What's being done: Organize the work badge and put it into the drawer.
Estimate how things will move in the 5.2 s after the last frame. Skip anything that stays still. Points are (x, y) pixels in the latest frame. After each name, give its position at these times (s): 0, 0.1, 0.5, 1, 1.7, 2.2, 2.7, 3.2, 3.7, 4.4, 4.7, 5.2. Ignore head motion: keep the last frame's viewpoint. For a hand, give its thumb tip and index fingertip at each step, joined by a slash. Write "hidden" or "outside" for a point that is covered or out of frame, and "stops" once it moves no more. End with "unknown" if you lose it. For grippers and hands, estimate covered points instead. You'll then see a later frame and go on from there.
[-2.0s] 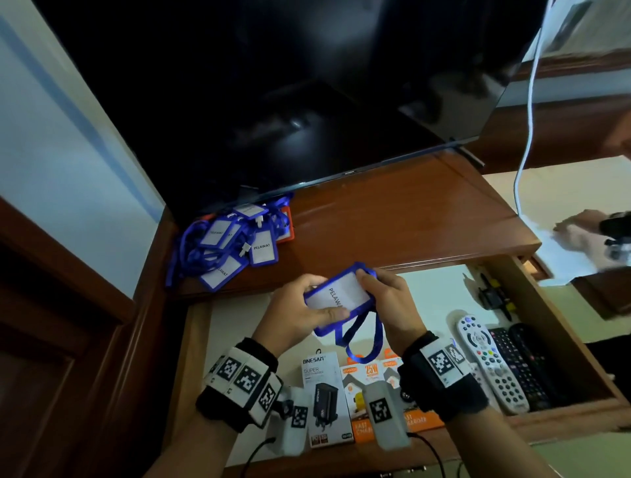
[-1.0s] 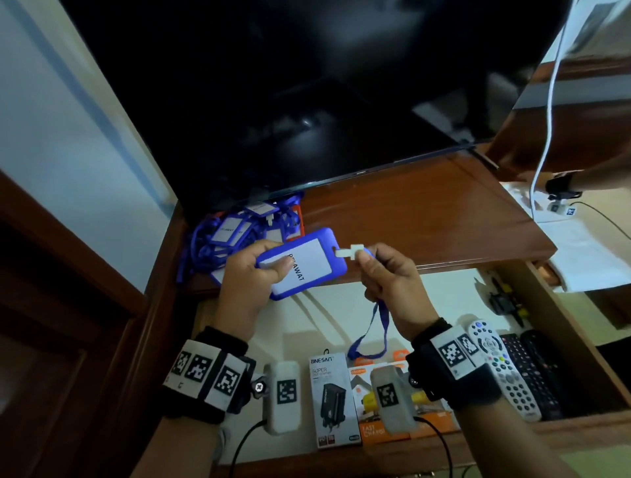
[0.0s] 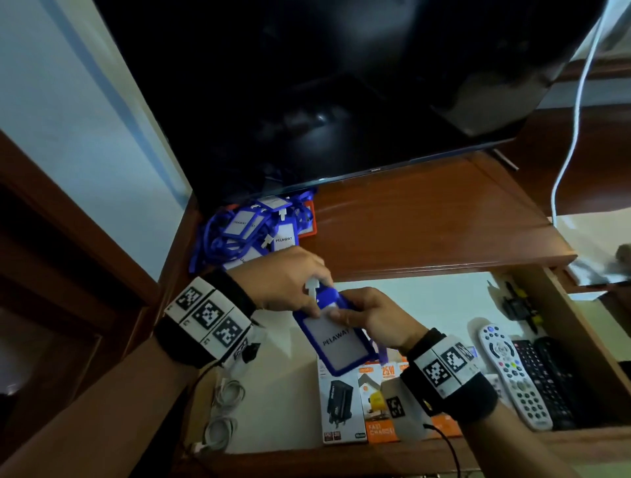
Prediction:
blue badge holder with lanyard: (335, 333) (338, 335) (325, 300) (316, 278) (286, 229) (305, 264) (321, 322) (294, 263) (303, 330) (329, 291) (310, 304) (299, 397)
left hand: (324, 310)/(334, 288) (323, 317)/(327, 298) (311, 282)/(300, 274) (301, 276)/(301, 266) (268, 242)/(268, 244) (297, 267)/(288, 271) (303, 302)/(309, 293) (281, 267)/(282, 265) (292, 310)/(297, 300) (304, 290)/(313, 279) (283, 300)/(289, 293) (284, 376)/(286, 377)
right hand: (325, 307)/(330, 318) (327, 308)/(330, 319) (331, 282)/(347, 302) (337, 277)/(349, 300) (324, 287)/(330, 306) (310, 283)/(318, 292) (328, 281)/(346, 297) (297, 304)/(304, 324) (318, 286)/(327, 300) (313, 312)/(311, 330) (349, 292)/(350, 296) (371, 293)/(379, 255)

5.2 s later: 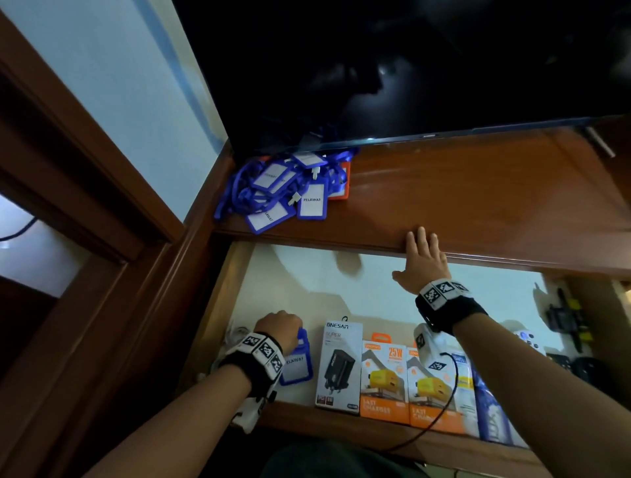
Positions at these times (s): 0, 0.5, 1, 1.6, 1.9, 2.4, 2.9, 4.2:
blue badge holder with lanyard: (296, 359) (309, 377) (301, 364) stops
blue badge holder with lanyard: (313, 199) (313, 199) (313, 199) (314, 193) (317, 182) (346, 84) (419, 124) (348, 164)
left hand: (289, 334)/(292, 335) (308, 353)/(309, 339) (302, 266)/(305, 257) (326, 215)/(306, 190) (326, 188)/(318, 176) (341, 88)/(355, 69) (444, 160)/(437, 97) (340, 127)/(340, 106)
right hand: (394, 271)/(411, 233) (398, 279)/(412, 232) (393, 275)/(410, 233) (389, 271)/(410, 231) (388, 271)/(409, 231) (396, 236)/(408, 224) (440, 84)/(437, 88) (368, 142)/(345, 160)

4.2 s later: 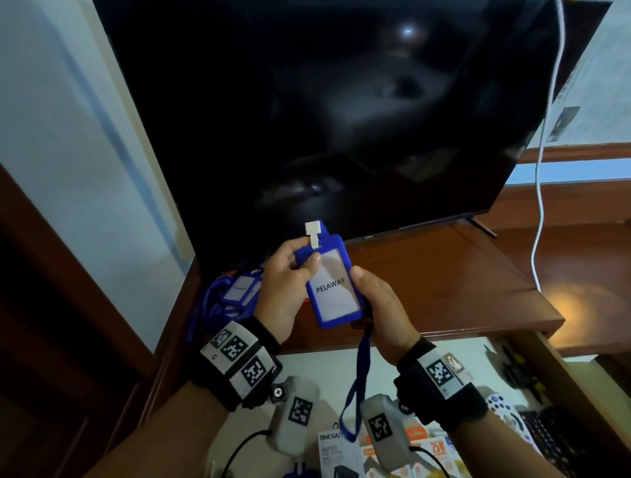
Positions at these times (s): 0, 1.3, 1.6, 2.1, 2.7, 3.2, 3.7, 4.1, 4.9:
blue badge holder with lanyard: (330, 282) (314, 273) (299, 254) (326, 330) (327, 332) (315, 297) (329, 382) (337, 371) (311, 356)
left hand: (317, 254)/(315, 239) (287, 280)/(292, 274) (279, 263)/(276, 263) (304, 323)/(291, 325) (299, 325)/(307, 320) (291, 299)/(288, 292) (302, 369)/(297, 363) (305, 353)/(309, 348) (284, 355)/(290, 343)
right hand: (347, 268)/(327, 279) (344, 316)/(348, 333) (329, 316)/(333, 340) (327, 307)/(336, 321) (334, 328)/(335, 335) (303, 349)/(312, 366) (321, 342)/(336, 355) (325, 355)/(333, 363) (328, 366)/(320, 372)

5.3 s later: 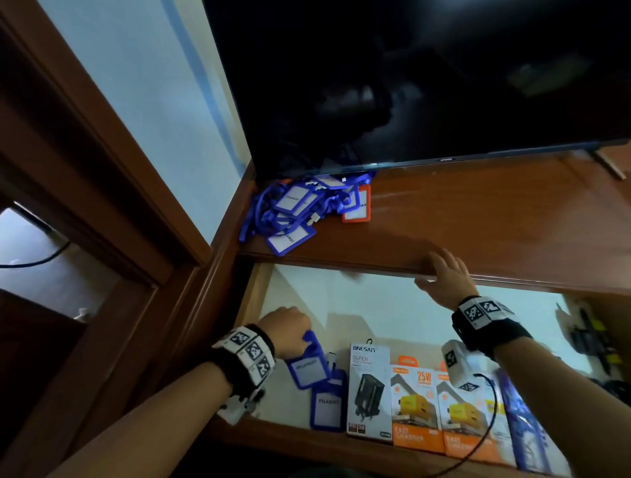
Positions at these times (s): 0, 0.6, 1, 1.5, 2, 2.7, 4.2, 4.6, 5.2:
blue badge holder with lanyard: (307, 363) (296, 395) stops
blue badge holder with lanyard: (290, 238) (290, 238) (290, 238) (300, 227) (300, 224) (365, 241) (506, 221) (480, 254) (389, 309)
left hand: (303, 340)/(295, 338) (299, 374)/(293, 367) (304, 366)/(309, 344) (308, 259)/(288, 236) (284, 236)/(281, 232) (353, 247)/(352, 235) (341, 176)/(345, 183) (353, 200)/(366, 194) (388, 265)/(390, 264)
right hand: (416, 280)/(429, 255) (422, 298)/(426, 256) (420, 297)/(425, 256) (416, 297)/(425, 254) (416, 299)/(425, 256) (384, 230)/(373, 242) (516, 240)/(518, 228) (476, 259)/(483, 255) (393, 287)/(393, 285)

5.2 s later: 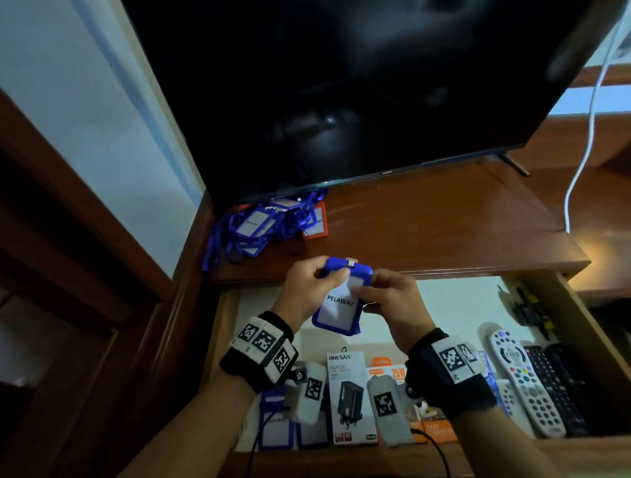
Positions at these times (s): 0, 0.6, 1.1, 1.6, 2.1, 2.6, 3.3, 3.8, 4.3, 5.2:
blue badge holder with lanyard: (342, 296) (322, 284) (327, 306) (323, 328) (287, 242) (312, 285) (300, 240) (315, 314) (333, 291) (300, 389)
left hand: (347, 269)/(349, 269) (313, 262)/(315, 245) (307, 295)/(315, 262) (302, 330)/(315, 296) (272, 262)/(273, 256) (292, 293)/(290, 288) (284, 264)/(285, 257) (296, 314)/(290, 309) (311, 303)/(313, 282) (293, 368)/(285, 371)
right hand: (354, 289)/(354, 287) (330, 283)/(332, 291) (334, 303)/(331, 311) (328, 320)/(333, 329) (331, 296)/(341, 309) (311, 267)/(321, 283) (308, 286)/(316, 314) (306, 299)/(316, 312) (328, 304)/(332, 309) (335, 248)/(331, 250)

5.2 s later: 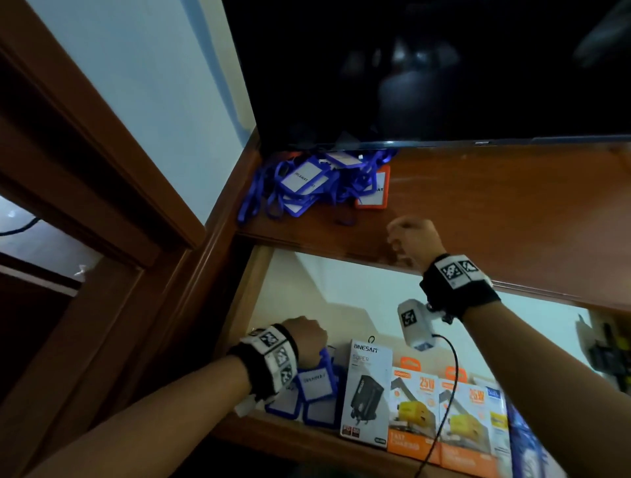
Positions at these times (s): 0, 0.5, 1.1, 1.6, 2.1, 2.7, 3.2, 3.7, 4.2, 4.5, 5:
blue badge holder with lanyard: (317, 376) (322, 396) (321, 387) stops
red badge holder with lanyard: (373, 188) (366, 185) (416, 178) (497, 154) outside outside (529, 330) (469, 333) (442, 362) (426, 388) (395, 253)
left hand: (314, 351)/(305, 354) (328, 370)/(324, 357) (352, 260)/(358, 249) (428, 191)/(422, 137) (396, 168)/(387, 184) (510, 211)/(501, 239) (487, 283)/(495, 258) (432, 274)/(433, 245) (399, 299)/(415, 252) (378, 335)/(392, 314) (352, 248)/(352, 227)
right hand: (392, 230)/(387, 233) (375, 203)/(375, 209) (435, 195)/(443, 197) (507, 178)/(524, 185) outside (598, 280)/(629, 289) (533, 286)/(529, 280) (458, 297)/(457, 304) (432, 315)/(444, 336) (414, 327)/(419, 341) (427, 307)/(433, 334)

